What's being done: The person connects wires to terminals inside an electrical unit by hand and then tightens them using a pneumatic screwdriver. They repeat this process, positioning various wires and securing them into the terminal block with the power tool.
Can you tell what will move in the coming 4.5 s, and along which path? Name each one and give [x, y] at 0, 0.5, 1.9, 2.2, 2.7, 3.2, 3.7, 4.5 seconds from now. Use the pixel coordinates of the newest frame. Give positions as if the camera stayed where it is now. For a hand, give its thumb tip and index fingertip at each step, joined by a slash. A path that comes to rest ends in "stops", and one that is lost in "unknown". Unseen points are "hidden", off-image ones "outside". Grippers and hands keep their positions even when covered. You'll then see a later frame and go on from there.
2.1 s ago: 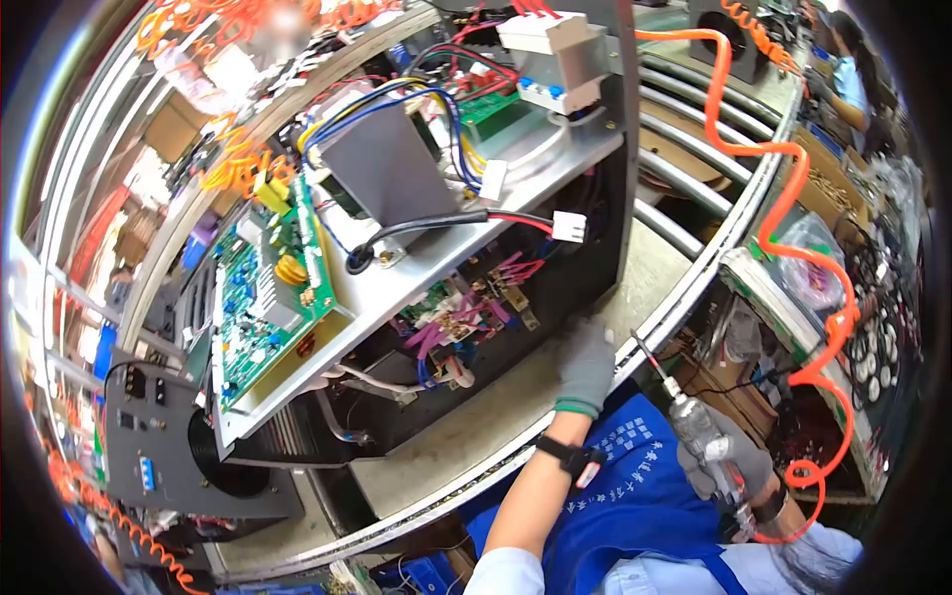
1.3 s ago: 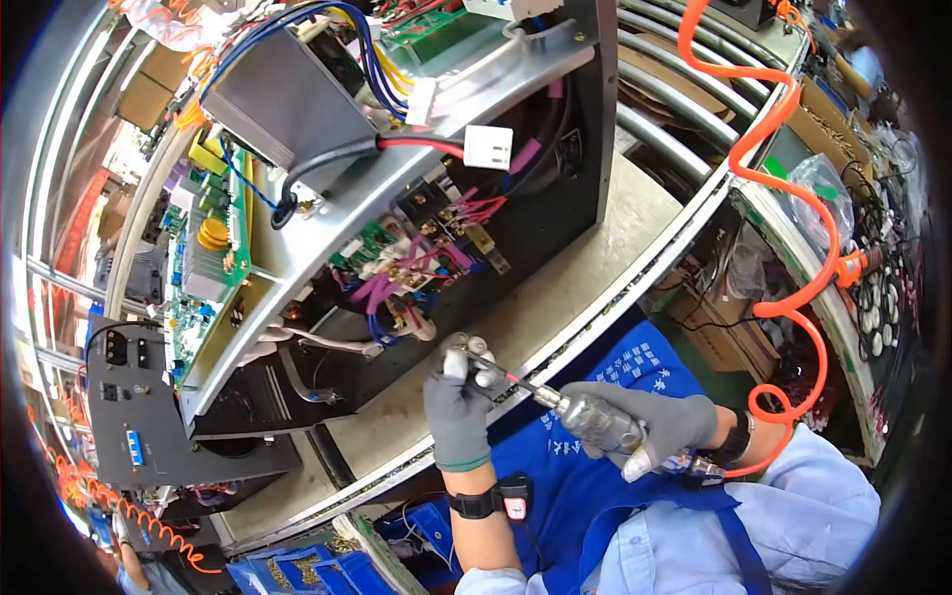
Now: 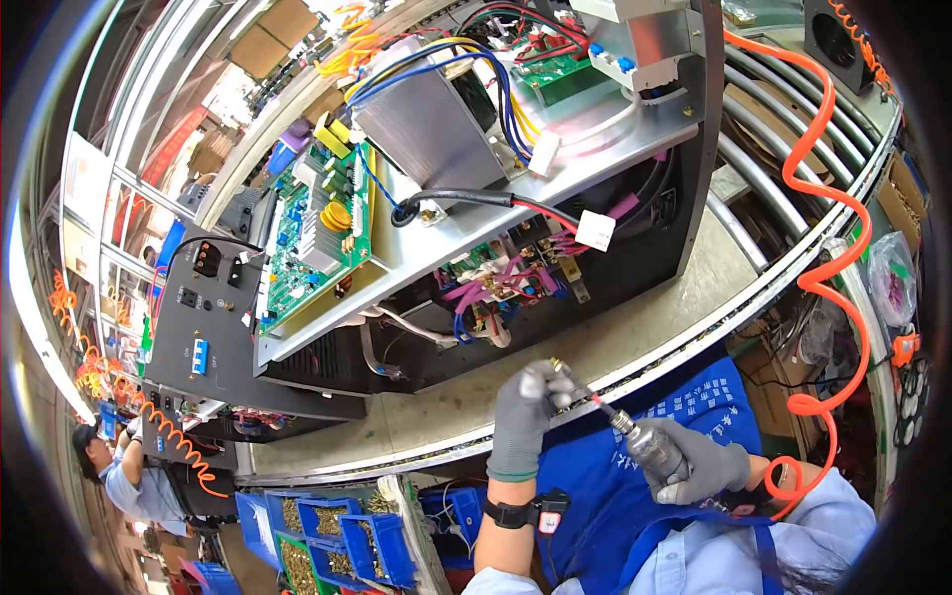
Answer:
silver pneumatic screwdriver: [654, 454] [673, 429] [697, 417] [694, 421] [661, 427] [635, 426] [602, 430] [596, 434]
small brass screw: [556, 363] [596, 318] [615, 301] [605, 310] [556, 327] [530, 334] hidden hidden
ring coil with pale wire leads: [497, 330] [498, 327] hidden hidden [520, 310] [516, 317] [512, 323] hidden
left hand: [532, 372]/[547, 369] [485, 341]/[492, 327] [497, 316]/[510, 332] [487, 312]/[500, 306] [491, 318]/[515, 311] [497, 321]/[521, 313] [494, 327]/[520, 309] [519, 324]/[515, 319]
right hand: [659, 500]/[634, 437] [678, 475]/[654, 409] [708, 460]/[674, 401] [707, 465]/[669, 408] [674, 470]/[638, 415] [644, 455]/[614, 431] [597, 466]/[583, 417] [583, 476]/[584, 409]

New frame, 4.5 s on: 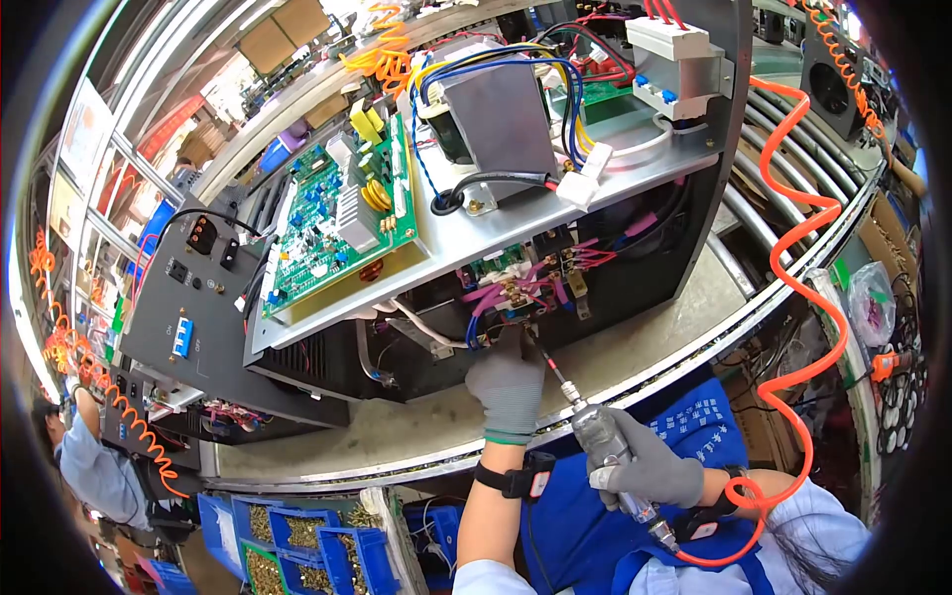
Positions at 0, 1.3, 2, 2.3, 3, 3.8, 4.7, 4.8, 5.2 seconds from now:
silver pneumatic screwdriver: [602, 442] [623, 417] [580, 440] [576, 438] [586, 442] [596, 437] [633, 403] [616, 410] [647, 390]
left hand: [524, 336]/[519, 331] [515, 335]/[508, 330] [516, 320]/[508, 312] [514, 316]/[506, 311] [462, 367]/[437, 362] [499, 377]/[481, 375] stops
right hand: [592, 481]/[587, 420] [631, 409]/[602, 422] [569, 451]/[560, 424] [558, 450]/[555, 421] [564, 466]/[568, 413] [583, 470]/[577, 404] [647, 369]/[611, 380] [599, 408]/[584, 383] [670, 343]/[633, 378]

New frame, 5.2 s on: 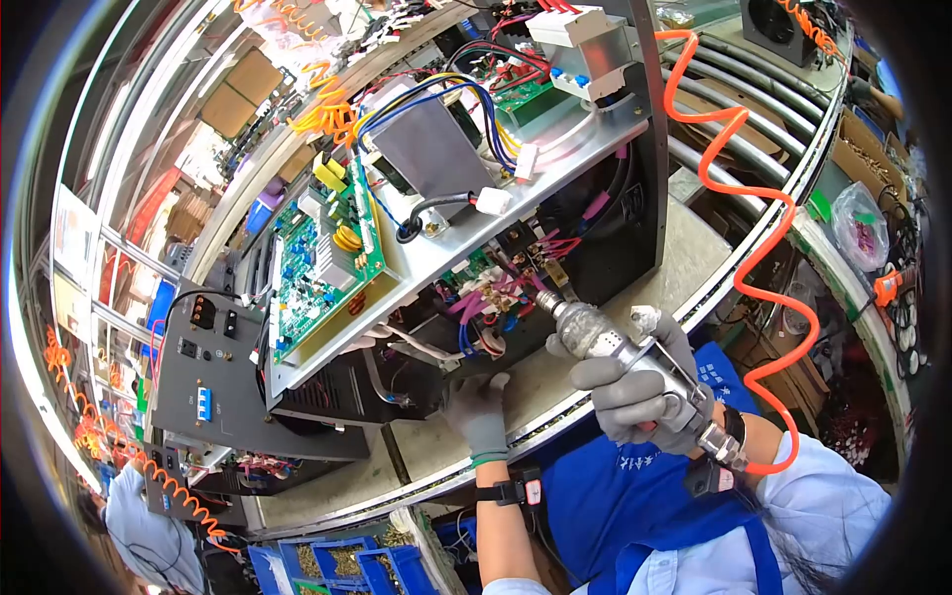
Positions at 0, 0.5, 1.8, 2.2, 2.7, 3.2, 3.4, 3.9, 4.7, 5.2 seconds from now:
silver pneumatic screwdriver: [617, 360] [573, 387] [531, 414] [533, 404] [518, 407] [544, 444] [574, 446] [568, 408] [546, 420] [549, 414]
right hand: [633, 312]/[599, 351] [551, 392]/[545, 365] [539, 402]/[506, 391] [561, 364]/[509, 387] [510, 408]/[508, 392] [530, 454]/[530, 424] [551, 450]/[556, 420] [544, 422]/[552, 376] [542, 401]/[538, 417] [540, 407]/[538, 398]

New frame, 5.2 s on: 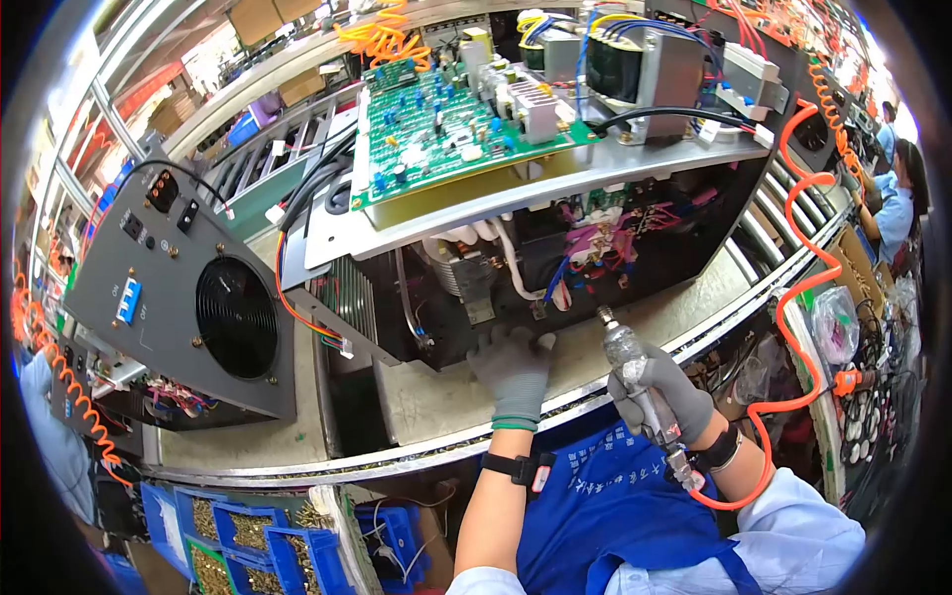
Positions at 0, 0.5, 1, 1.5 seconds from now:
silver pneumatic screwdriver: [637, 379] [674, 399] [679, 362] [655, 368]
right hand: [636, 369]/[618, 364] [665, 403]/[643, 375] [675, 359]/[657, 359] [643, 376]/[645, 334]

